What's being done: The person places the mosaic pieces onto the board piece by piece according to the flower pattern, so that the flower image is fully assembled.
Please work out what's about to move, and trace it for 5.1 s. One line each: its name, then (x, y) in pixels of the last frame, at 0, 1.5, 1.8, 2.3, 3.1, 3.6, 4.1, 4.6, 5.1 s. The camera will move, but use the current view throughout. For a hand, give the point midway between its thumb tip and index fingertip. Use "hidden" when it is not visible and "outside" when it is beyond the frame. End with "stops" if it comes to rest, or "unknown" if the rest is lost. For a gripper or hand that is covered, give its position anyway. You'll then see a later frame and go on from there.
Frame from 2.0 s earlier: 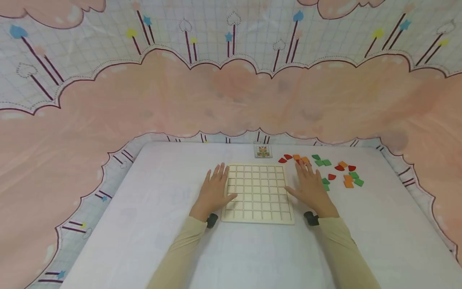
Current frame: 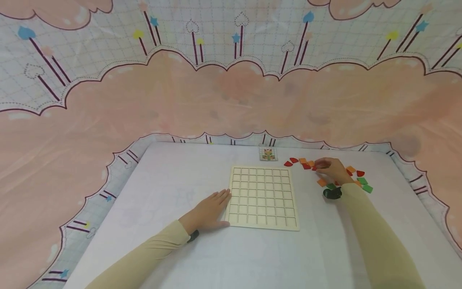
red triangle mosaic piece: (314, 168) (311, 173) stops
right hand: (309, 168) (308, 172) (306, 174) (304, 176) stops

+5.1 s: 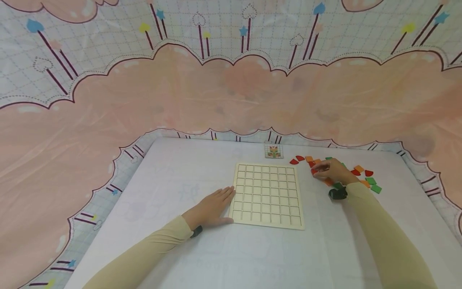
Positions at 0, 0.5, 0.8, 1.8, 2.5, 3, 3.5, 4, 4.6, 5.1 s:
red triangle mosaic piece: (315, 172) (308, 168) (290, 169) (267, 173) stops
right hand: (308, 173) (301, 170) (284, 170) (261, 176) (261, 174) (260, 177) (261, 177) (263, 174) (298, 161) (308, 165)

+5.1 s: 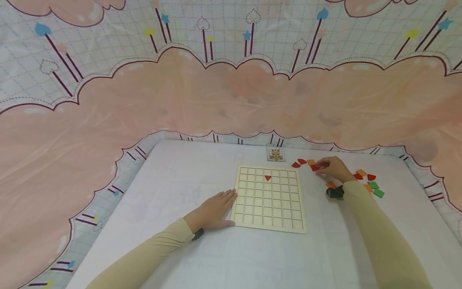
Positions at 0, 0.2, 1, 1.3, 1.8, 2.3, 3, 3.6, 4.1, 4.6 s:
red quarter-circle mosaic piece: (315, 168) (314, 168) (310, 170) (309, 170) (309, 172) (299, 170) (279, 179) stops
right hand: (310, 169) (310, 170) (307, 171) (305, 172) (305, 173) (296, 171) (274, 180) (273, 180) (273, 179) (264, 178)

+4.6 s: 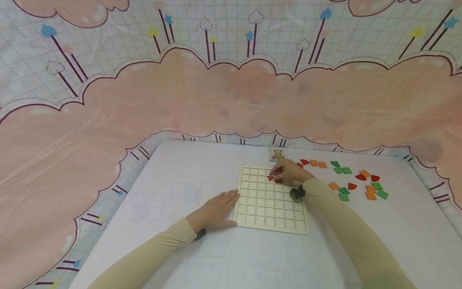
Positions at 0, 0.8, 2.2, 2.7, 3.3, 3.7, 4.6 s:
right hand: (267, 178) (266, 178) (266, 179) (267, 177) (287, 164) (303, 160) (299, 163)

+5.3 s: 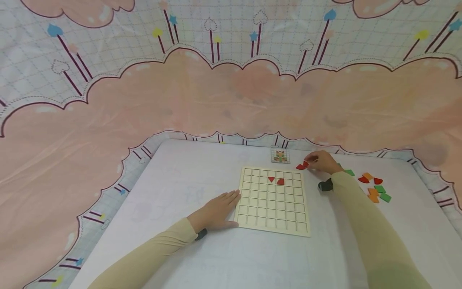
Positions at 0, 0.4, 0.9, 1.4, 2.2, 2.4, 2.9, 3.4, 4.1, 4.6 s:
red quarter-circle mosaic piece: (305, 165) (307, 166) (310, 170) (310, 171) (311, 171) (311, 171) (311, 171) (302, 169) (267, 176) (263, 179)
right hand: (301, 164) (301, 167) (306, 171) (305, 172) (305, 171) (305, 172) (305, 172) (296, 169) (262, 177) (258, 178)

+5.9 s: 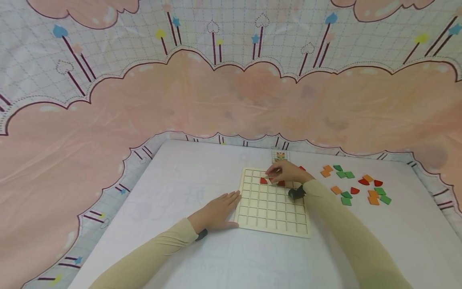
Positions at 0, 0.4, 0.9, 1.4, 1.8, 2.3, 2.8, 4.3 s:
right hand: (264, 179) (284, 174) (308, 165) (318, 168) (320, 172) (322, 175) (319, 178) (315, 181)

